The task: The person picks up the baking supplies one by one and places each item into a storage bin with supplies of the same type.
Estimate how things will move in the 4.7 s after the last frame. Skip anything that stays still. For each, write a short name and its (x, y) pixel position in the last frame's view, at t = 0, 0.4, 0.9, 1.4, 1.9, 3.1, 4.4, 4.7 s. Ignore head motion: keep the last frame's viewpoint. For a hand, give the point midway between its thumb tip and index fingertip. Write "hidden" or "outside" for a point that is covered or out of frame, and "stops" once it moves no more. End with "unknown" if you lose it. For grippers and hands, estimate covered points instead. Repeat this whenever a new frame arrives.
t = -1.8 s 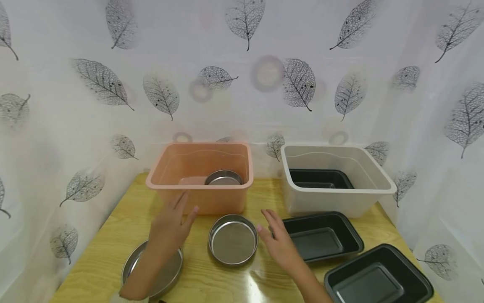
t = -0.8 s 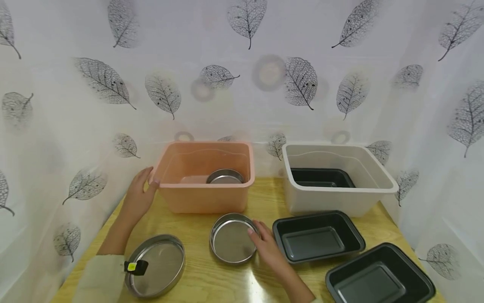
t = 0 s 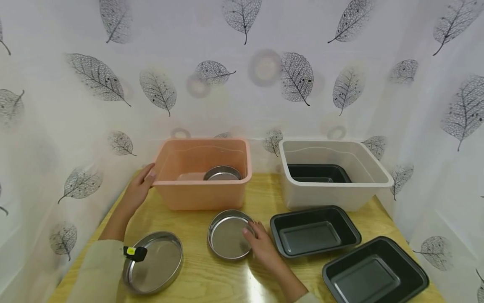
round steel mesh sieve: (231, 235) (232, 234) (230, 233) (228, 229) (226, 217) (222, 165) stops
right hand: (245, 226) (249, 223) (248, 223) (247, 219) (248, 205) (243, 150) (225, 143) (220, 149)

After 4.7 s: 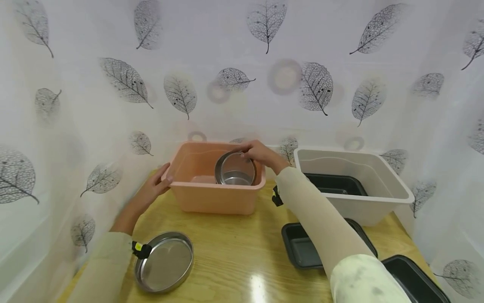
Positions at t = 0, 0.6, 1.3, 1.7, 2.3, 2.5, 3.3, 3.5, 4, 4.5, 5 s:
right hand: (236, 153) (233, 157) (234, 158) (235, 155) (237, 153) (235, 160) (210, 218) (205, 228) (191, 242) (184, 247) (182, 249)

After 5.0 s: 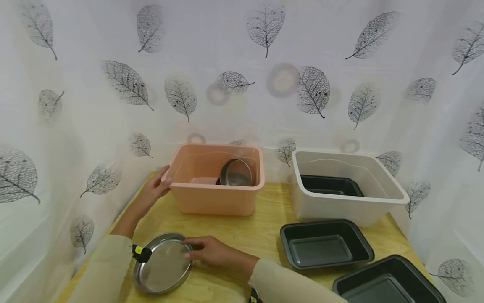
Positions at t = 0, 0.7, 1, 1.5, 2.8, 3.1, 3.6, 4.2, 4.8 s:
round steel mesh sieve: (163, 263) (175, 259) (181, 253) (195, 241) (225, 170) (227, 164) (229, 164) (231, 169) (232, 172)
right hand: (182, 249) (191, 240) (197, 235) (211, 224) (243, 159) (244, 153) (243, 152) (240, 156) (239, 159)

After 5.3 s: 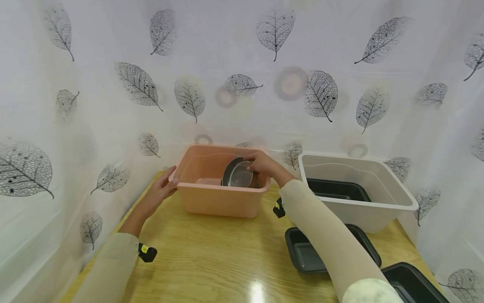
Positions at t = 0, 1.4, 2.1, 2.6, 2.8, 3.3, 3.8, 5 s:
black rectangular loaf pan: (324, 249) (324, 249) (324, 249) (324, 249) (324, 249) (324, 249) (324, 249) (338, 249)
left hand: (175, 173) (174, 175) (166, 187) (184, 205) (208, 210) (250, 215) (275, 221) (295, 233)
right hand: (245, 163) (267, 159) (301, 161) (330, 168) (346, 173) (384, 182) (410, 194) (409, 197)

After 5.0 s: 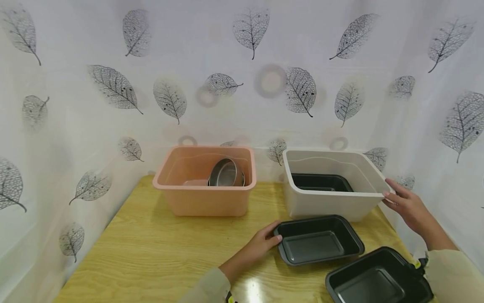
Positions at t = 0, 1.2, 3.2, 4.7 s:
black rectangular loaf pan: (319, 240) (319, 237) (337, 180) (326, 168)
left hand: (281, 228) (280, 226) (293, 169) (302, 152)

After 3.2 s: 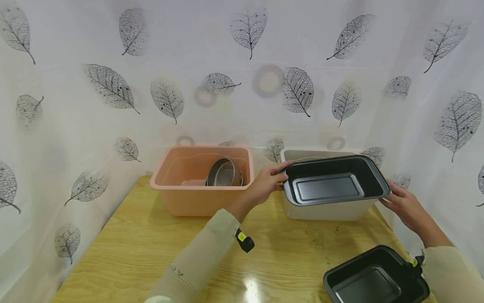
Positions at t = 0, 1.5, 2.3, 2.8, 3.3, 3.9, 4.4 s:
black rectangular loaf pan: (335, 179) (323, 167) (323, 175) (319, 179) (320, 183) stops
left hand: (291, 168) (300, 152) (308, 155) (302, 152) (305, 151) (308, 165) (302, 185)

